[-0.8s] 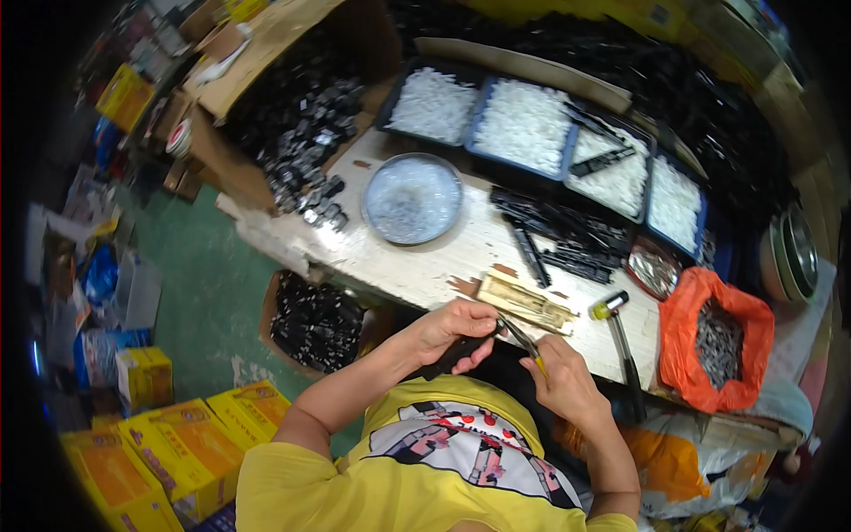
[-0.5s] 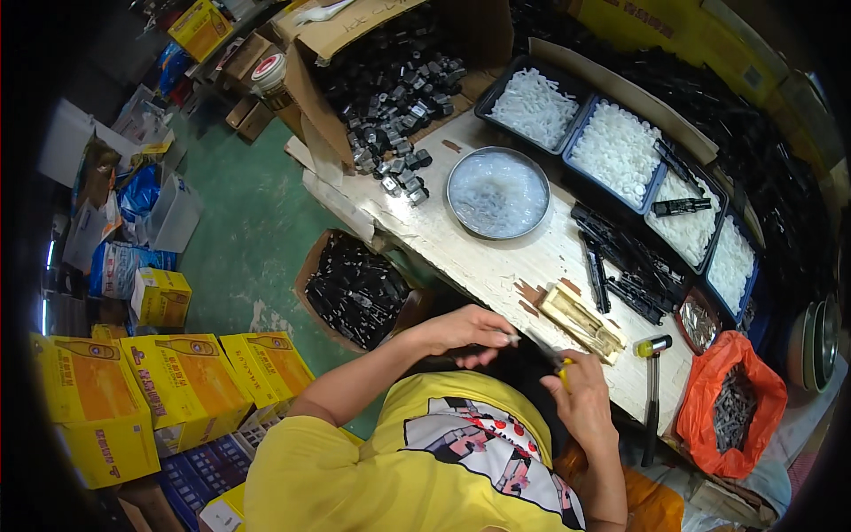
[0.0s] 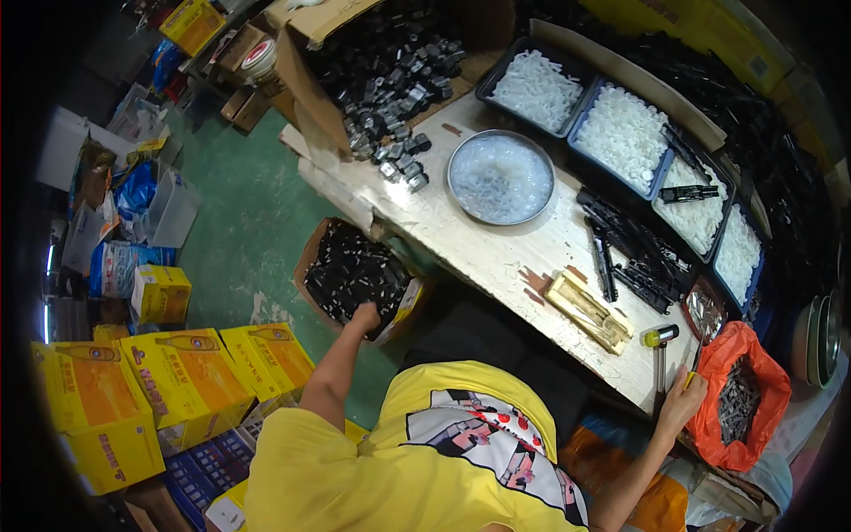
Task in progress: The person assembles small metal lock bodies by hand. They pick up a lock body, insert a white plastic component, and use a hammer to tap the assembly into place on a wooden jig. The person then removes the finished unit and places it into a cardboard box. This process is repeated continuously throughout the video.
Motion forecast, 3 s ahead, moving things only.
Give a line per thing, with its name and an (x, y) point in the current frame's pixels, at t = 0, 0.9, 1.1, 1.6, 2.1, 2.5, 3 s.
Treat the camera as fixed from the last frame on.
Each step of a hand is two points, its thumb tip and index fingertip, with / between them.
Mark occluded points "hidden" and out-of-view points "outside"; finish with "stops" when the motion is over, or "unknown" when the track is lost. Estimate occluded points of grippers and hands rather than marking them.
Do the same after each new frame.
long black lock body: (689, 193) (687, 195) (708, 203) (604, 314) (593, 306) (601, 311) (601, 311)
small silver metal cap: (390, 172) (390, 172) (390, 172) (388, 174) (394, 181) (496, 253) (572, 287)
left hand: (375, 314)/(375, 304) (353, 250)/(352, 243) (404, 208)/(399, 194) (424, 191)/(420, 184) (426, 203)/(423, 194) (483, 240)/(489, 233) (563, 284)/(560, 278)
right hand: (684, 369)/(685, 379) (688, 212)/(684, 200) (701, 217)/(697, 203) (583, 327)/(586, 300) (573, 311)/(578, 291) (602, 317)/(603, 305) (597, 316)/(600, 306)

